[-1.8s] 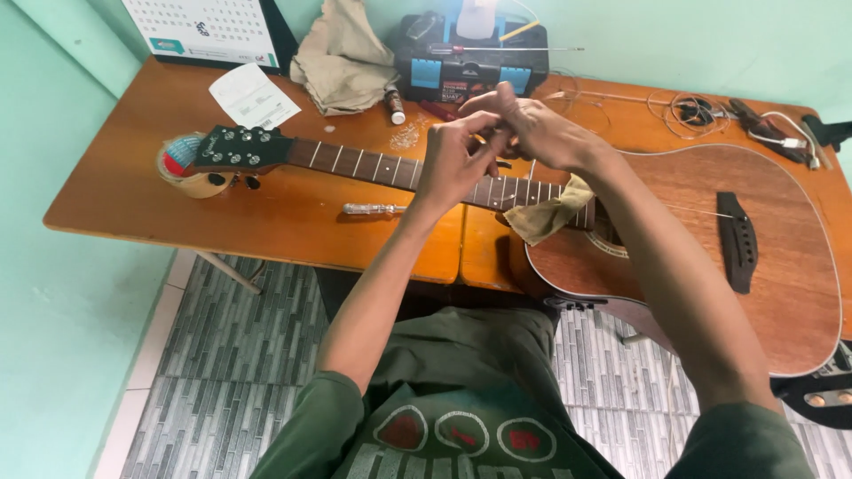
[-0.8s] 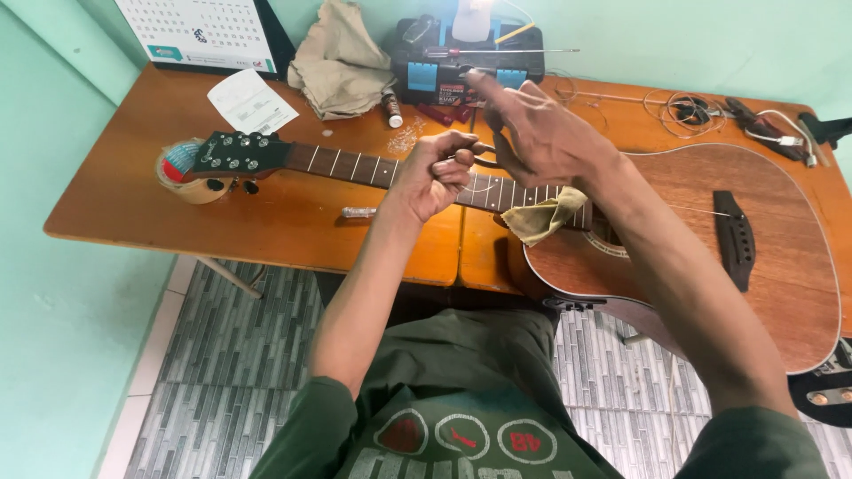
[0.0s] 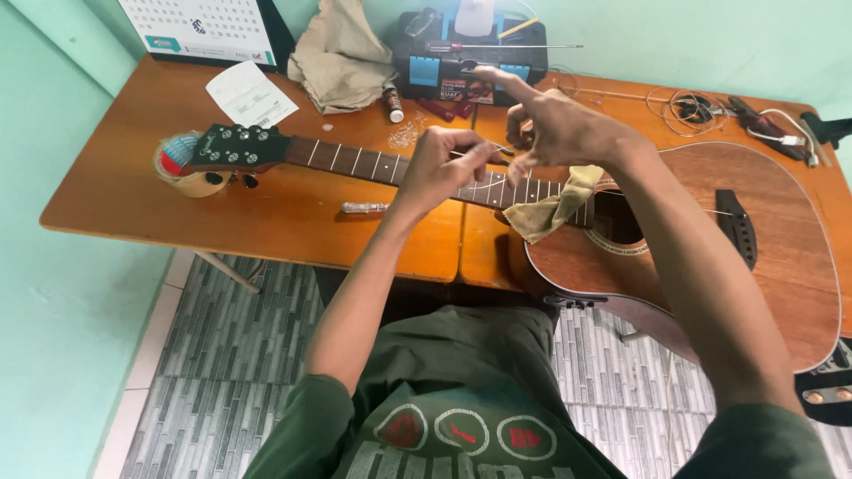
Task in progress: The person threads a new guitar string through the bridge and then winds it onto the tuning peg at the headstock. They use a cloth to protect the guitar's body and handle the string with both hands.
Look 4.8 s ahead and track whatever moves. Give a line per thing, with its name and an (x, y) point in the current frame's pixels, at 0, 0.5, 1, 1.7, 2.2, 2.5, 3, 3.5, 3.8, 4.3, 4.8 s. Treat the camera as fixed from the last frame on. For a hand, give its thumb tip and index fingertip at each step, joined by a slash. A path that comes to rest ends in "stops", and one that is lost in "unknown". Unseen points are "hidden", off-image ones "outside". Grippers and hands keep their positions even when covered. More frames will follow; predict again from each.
thin metal guitar string: (487, 162) (510, 171) (500, 158) (525, 126) (540, 88) (494, 99) (509, 140) (496, 166) stops
left hand: (495, 149)/(498, 167) (499, 162)/(501, 177) (478, 134)/(480, 153) (470, 111)/(484, 116) (498, 62)/(516, 83) (474, 85)/(485, 101) (459, 97)/(477, 99) (473, 125)/(484, 123) (469, 123)/(481, 119) (472, 121)/(484, 118) (488, 128)/(500, 127)
right hand: (505, 177)/(476, 74) (549, 201)/(480, 121) (590, 81)/(535, 101) (601, 77)/(606, 113) outside/(684, 18) (696, 15)/(689, 42) (514, 134)/(558, 89) (530, 141)/(521, 126) (510, 177)/(568, 89) (513, 175)/(542, 103) (552, 162)/(516, 156)

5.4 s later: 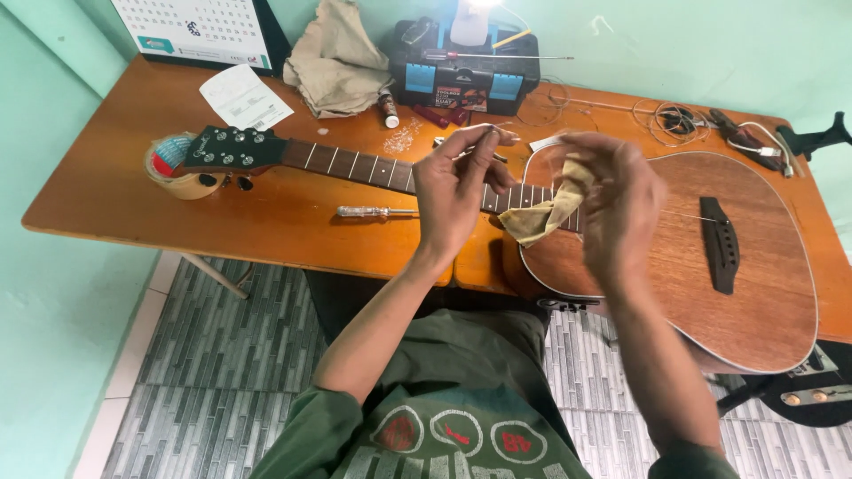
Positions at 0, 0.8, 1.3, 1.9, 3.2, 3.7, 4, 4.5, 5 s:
thin metal guitar string: (509, 166) (527, 182) (528, 191) (537, 199) (550, 212) (533, 213) (539, 203) (526, 206) (540, 218)
left hand: (495, 139)/(508, 134) (512, 153)/(524, 145) (513, 156)/(526, 154) (527, 177)/(533, 162) (549, 201)/(556, 190) (527, 180)/(533, 173) (526, 184)/(531, 172) (503, 171)/(509, 165) (531, 201)/(534, 190)
right hand: (623, 148)/(568, 147) (539, 162)/(543, 163) (539, 169)/(545, 127) (554, 166)/(541, 138) (564, 182)/(566, 186) (549, 180)/(541, 158) (568, 167)/(536, 169) (611, 152)/(564, 157) (571, 166)/(542, 196)

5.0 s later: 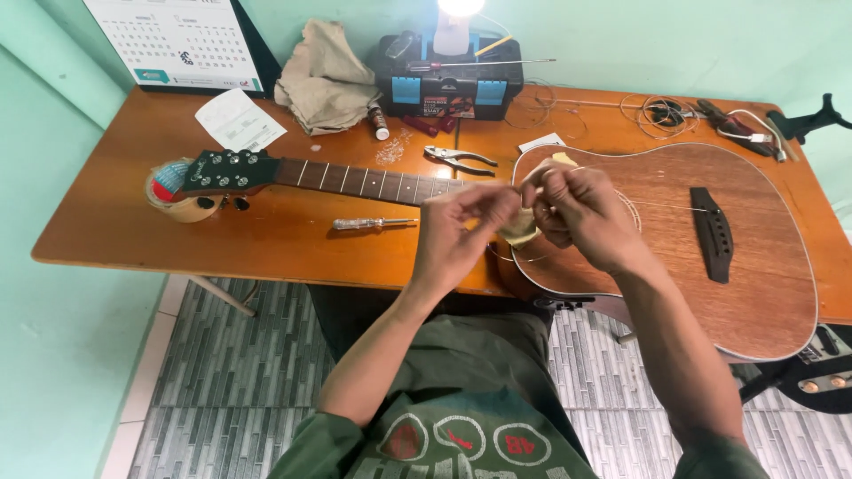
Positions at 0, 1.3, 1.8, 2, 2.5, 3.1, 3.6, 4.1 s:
thin metal guitar string: (524, 220) (483, 228) (487, 233) (492, 234) (503, 246) (492, 233) (503, 254) (475, 231)
left hand: (513, 203)/(517, 192) (474, 191)/(477, 206) (490, 207)/(492, 223) (480, 205)/(482, 220) (516, 210)/(516, 222) (485, 217)/(476, 234) (518, 228)/(519, 230) (453, 203)/(461, 213)
right hand: (550, 166)/(526, 197) (490, 247)/(495, 177) (514, 182)/(501, 193) (597, 139)/(524, 159) (527, 174)/(487, 170) (498, 230)/(489, 198) (563, 178)/(481, 183) (485, 218)/(522, 163)

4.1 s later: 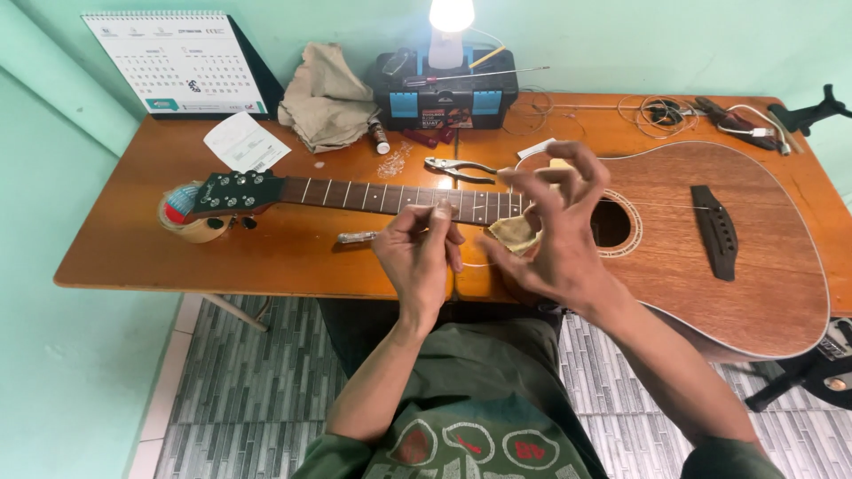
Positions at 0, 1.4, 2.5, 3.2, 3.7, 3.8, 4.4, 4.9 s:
thin metal guitar string: (473, 239) (489, 262) (487, 306) (479, 310) (481, 311) (495, 314) (513, 323) (505, 321)
left hand: (449, 213)/(457, 223) (493, 232)/(492, 235) (500, 247)/(507, 252) (503, 260)/(508, 256) (507, 261)/(517, 258) (510, 262)/(520, 262) (513, 270)/(524, 291) (511, 271)/(509, 293)
right hand: (480, 227)/(512, 171) (536, 218)/(521, 181) (513, 245)/(515, 242) (522, 251)/(513, 257) (517, 260)/(522, 256) (518, 261)/(521, 259) (521, 263)/(518, 265) (518, 269)/(516, 277)

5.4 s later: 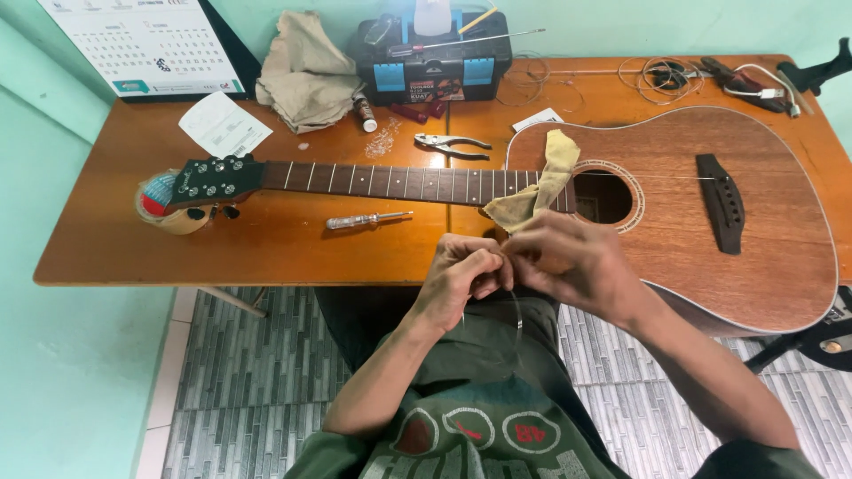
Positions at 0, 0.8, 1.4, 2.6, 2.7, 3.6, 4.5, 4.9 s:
thin metal guitar string: (495, 309) (512, 307) (505, 310) (514, 309) (517, 306) (517, 283) (518, 285) (531, 301)
left hand: (503, 259)/(502, 284) (509, 264)/(525, 287) (509, 268)/(511, 295) (512, 276)/(523, 297) (512, 273)/(517, 295) (514, 243)/(518, 239) (510, 238)/(512, 247) (517, 262)/(535, 269)
right hand: (506, 260)/(502, 251) (514, 261)/(516, 260) (515, 256)/(503, 256) (521, 269)/(513, 271) (518, 270)/(511, 270) (531, 235)/(527, 235) (529, 238)/(526, 242) (530, 252)/(528, 255)

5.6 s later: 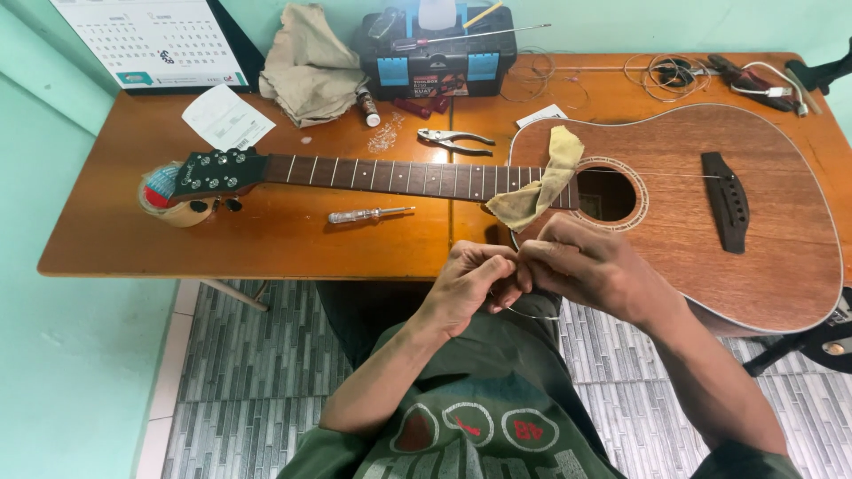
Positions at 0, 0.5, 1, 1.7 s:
thin metal guitar string: (530, 293) (525, 291) (526, 289) (508, 266)
left hand: (515, 266)/(525, 288) (511, 263)/(523, 286) (514, 265)/(527, 289) (505, 243)/(506, 239)
right hand: (525, 256)/(514, 257) (526, 261)/(521, 252) (519, 264)/(518, 257) (511, 242)/(511, 235)

